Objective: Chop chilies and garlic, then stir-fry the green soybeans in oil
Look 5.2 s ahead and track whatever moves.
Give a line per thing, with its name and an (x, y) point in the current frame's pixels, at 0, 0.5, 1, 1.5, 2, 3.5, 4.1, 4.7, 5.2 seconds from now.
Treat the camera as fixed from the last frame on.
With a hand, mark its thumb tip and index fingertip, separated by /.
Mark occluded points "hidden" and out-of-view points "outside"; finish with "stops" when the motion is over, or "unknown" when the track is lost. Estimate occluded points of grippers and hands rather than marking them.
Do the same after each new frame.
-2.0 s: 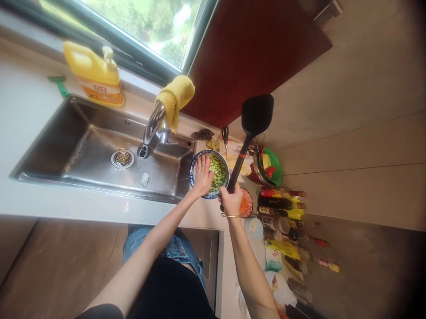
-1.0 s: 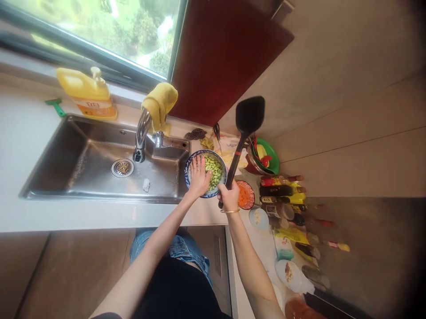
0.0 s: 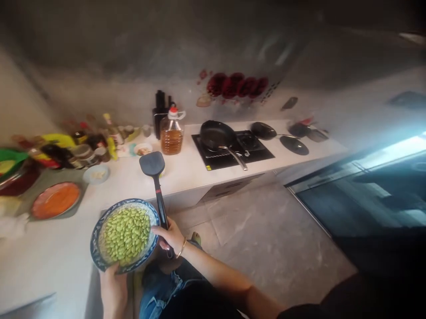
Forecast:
blue and white patterned bowl: (125, 235) (188, 199) (196, 173) (195, 167) (197, 167) (198, 159) (216, 121) (230, 112) (212, 118)
black spatula: (158, 193) (268, 161) (264, 146) (261, 145) (252, 153) (254, 155) (267, 154) (270, 163) (279, 159)
green soybeans: (126, 235) (169, 209) (178, 187) (178, 181) (180, 181) (181, 172) (205, 125) (218, 140) (218, 140)
left hand: (123, 263)/(116, 261) (186, 214)/(176, 206) (195, 185)/(186, 180) (193, 178)/(186, 173) (196, 177)/(188, 173) (193, 168)/(187, 164) (213, 121)/(206, 114) (229, 113)/(227, 105) (209, 125)/(201, 119)
right hand: (151, 228)/(155, 224) (255, 177)/(255, 183) (250, 159)/(253, 166) (251, 157)/(249, 160) (245, 163)/(243, 167) (244, 165)/(239, 167) (267, 163)/(256, 168) (271, 173)/(259, 177) (283, 173)/(268, 175)

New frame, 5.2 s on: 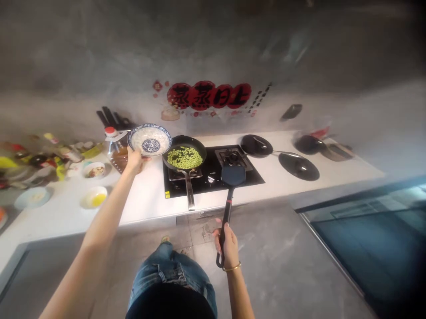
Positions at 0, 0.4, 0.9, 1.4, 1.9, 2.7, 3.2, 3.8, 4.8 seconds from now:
blue and white patterned bowl: (150, 140) (122, 202) stops
black spatula: (230, 198) (231, 204) (212, 164) (205, 163) (212, 164) (205, 160) (209, 160) (210, 158) (210, 163)
left hand: (142, 149)/(136, 141) (120, 213)/(113, 210) (123, 213)/(117, 209) (120, 224)/(108, 225) (151, 267)/(138, 271) (144, 282)/(129, 287) (142, 274)/(128, 277) (146, 276)/(133, 279) (145, 279)/(133, 282)
right hand: (225, 223)/(215, 219) (235, 228)/(234, 221) (230, 178)/(228, 172) (216, 164)/(215, 161) (232, 167)/(228, 164) (218, 158)/(219, 163) (220, 154)/(219, 156) (226, 157)/(224, 157) (227, 167)/(224, 165)

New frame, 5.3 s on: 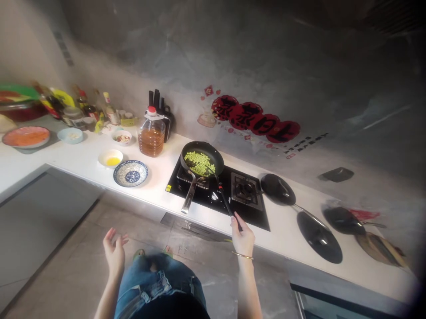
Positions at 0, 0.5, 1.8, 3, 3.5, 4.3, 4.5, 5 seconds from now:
black spatula: (221, 191) (205, 184) (210, 172) (209, 176) (207, 164) (165, 136) (161, 130) (154, 121)
green soybeans: (200, 163) (191, 161) (196, 160) (199, 161) (203, 163) stops
left hand: (122, 235)/(114, 230) (93, 224)/(94, 217) (151, 201)/(159, 198) (141, 200)/(147, 198) (109, 170)/(115, 170) (115, 134)/(120, 132) (110, 129)/(114, 127) (108, 133)/(110, 136)
right hand: (235, 216)/(235, 213) (212, 203)/(216, 203) (219, 183)/(218, 180) (221, 189)/(221, 187) (191, 190)/(189, 192) (141, 153)/(144, 158) (138, 147)/(142, 152) (131, 138)/(137, 144)

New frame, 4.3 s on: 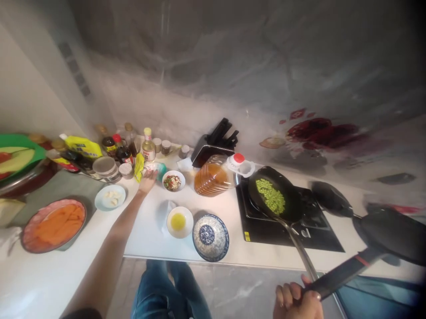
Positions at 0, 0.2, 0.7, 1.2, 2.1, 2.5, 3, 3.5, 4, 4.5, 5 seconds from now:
black spatula: (361, 260) (353, 251) (318, 223) (349, 243) (324, 227) (320, 236) (330, 246) (334, 247) (332, 249) (333, 252) (337, 252)
white and teal seasoning bag: (154, 169) (146, 161) (145, 174) (173, 196) (293, 292) (296, 264) (328, 229) (330, 187) (311, 182) (309, 178) (333, 182)
left hand: (153, 176)/(157, 170) (148, 172)/(149, 166) (149, 181)/(150, 182) unknown
right hand: (307, 282)/(300, 277) (297, 270)/(291, 266) (274, 251)/(269, 246) (301, 276)/(287, 263) (351, 250)/(339, 237) (353, 263)/(341, 247) (353, 295)/(344, 277) (348, 294)/(340, 276) (347, 295)/(339, 277) (353, 297)/(344, 279) (359, 296)/(347, 276)

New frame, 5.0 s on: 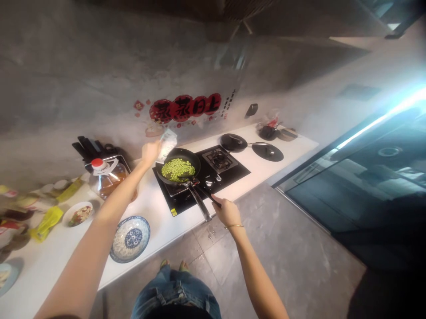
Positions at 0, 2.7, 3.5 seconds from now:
black spatula: (200, 184) (188, 187) (197, 172)
white and teal seasoning bag: (166, 144) (4, 247) (4, 247)
left hand: (159, 143)/(156, 146) (50, 242)/(28, 245) (174, 253)/(167, 244)
right hand: (215, 204)/(211, 196) (200, 198)/(200, 192) (212, 174)/(208, 171)

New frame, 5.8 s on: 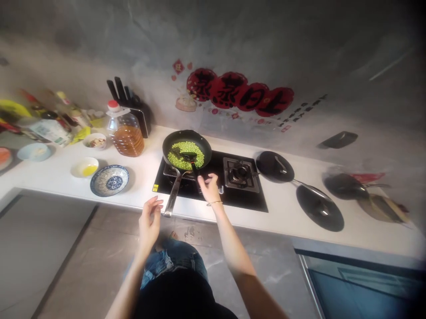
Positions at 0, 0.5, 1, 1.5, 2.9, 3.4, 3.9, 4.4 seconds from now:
black spatula: (194, 168) (204, 166) (194, 159) (200, 163) (198, 159) (202, 156) (192, 157) (196, 155)
left hand: (159, 206)/(157, 199) (160, 200)/(161, 193) (142, 199)/(144, 193) (156, 201)/(158, 192) (146, 216)/(146, 208) (148, 211)/(149, 203) (144, 211)/(145, 203) (149, 212)/(150, 205)
right hand: (201, 178)/(206, 172) (218, 177)/(215, 172) (205, 160)/(205, 156) (217, 174)/(214, 171) (213, 158)/(210, 155) (213, 158)/(210, 155) (211, 163)/(207, 160) (205, 156)/(204, 153)

